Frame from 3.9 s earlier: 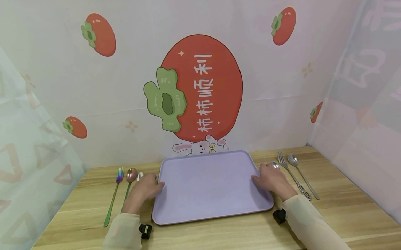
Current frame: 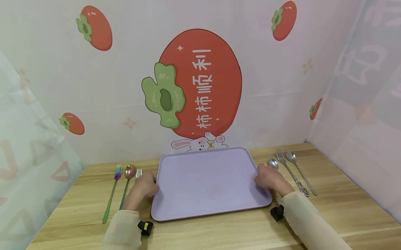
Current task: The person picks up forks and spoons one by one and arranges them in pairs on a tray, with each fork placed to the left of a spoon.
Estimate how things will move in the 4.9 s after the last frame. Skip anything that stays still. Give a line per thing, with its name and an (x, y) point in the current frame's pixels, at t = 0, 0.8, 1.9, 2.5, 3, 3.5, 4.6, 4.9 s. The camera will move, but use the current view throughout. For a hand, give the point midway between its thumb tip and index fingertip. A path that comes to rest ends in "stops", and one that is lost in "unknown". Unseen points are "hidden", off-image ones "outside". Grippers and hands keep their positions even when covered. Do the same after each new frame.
left hand: (152, 189) (151, 190) (151, 190) (151, 190) (151, 190) (150, 190) (151, 177) (151, 175)

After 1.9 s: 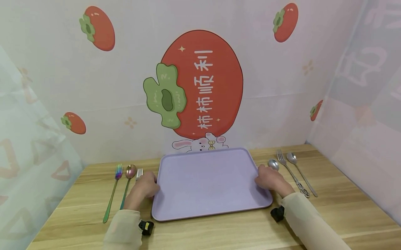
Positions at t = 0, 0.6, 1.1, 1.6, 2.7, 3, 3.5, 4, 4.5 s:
left hand: (152, 190) (152, 190) (152, 190) (151, 190) (152, 177) (152, 175) (151, 171) (151, 168) (151, 166)

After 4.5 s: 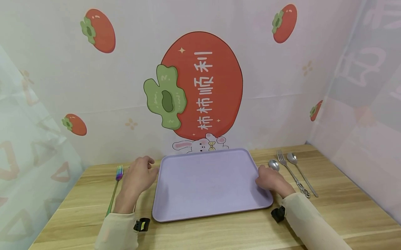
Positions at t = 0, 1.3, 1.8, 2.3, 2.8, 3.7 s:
left hand: (151, 167) (143, 166) (134, 168) (125, 169) (115, 171) (104, 175)

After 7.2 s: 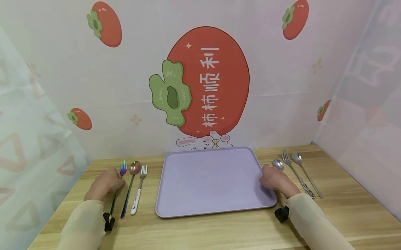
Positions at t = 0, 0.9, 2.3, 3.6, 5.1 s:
iridescent rainbow fork: (117, 190) (117, 190) (117, 190) (114, 185) (120, 173)
left hand: (113, 185) (113, 183) (113, 183) (114, 179) (119, 168)

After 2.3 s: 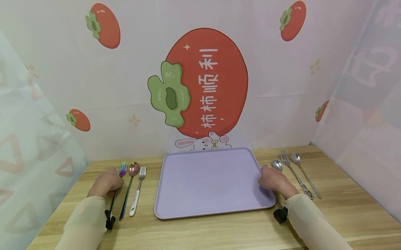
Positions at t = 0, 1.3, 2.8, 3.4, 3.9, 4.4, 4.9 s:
iridescent rainbow fork: (116, 191) (113, 186) (118, 174) (135, 173) (149, 172) (162, 174) (172, 176)
left hand: (112, 185) (113, 180) (118, 169) (136, 168) (150, 167) (164, 168) (172, 171)

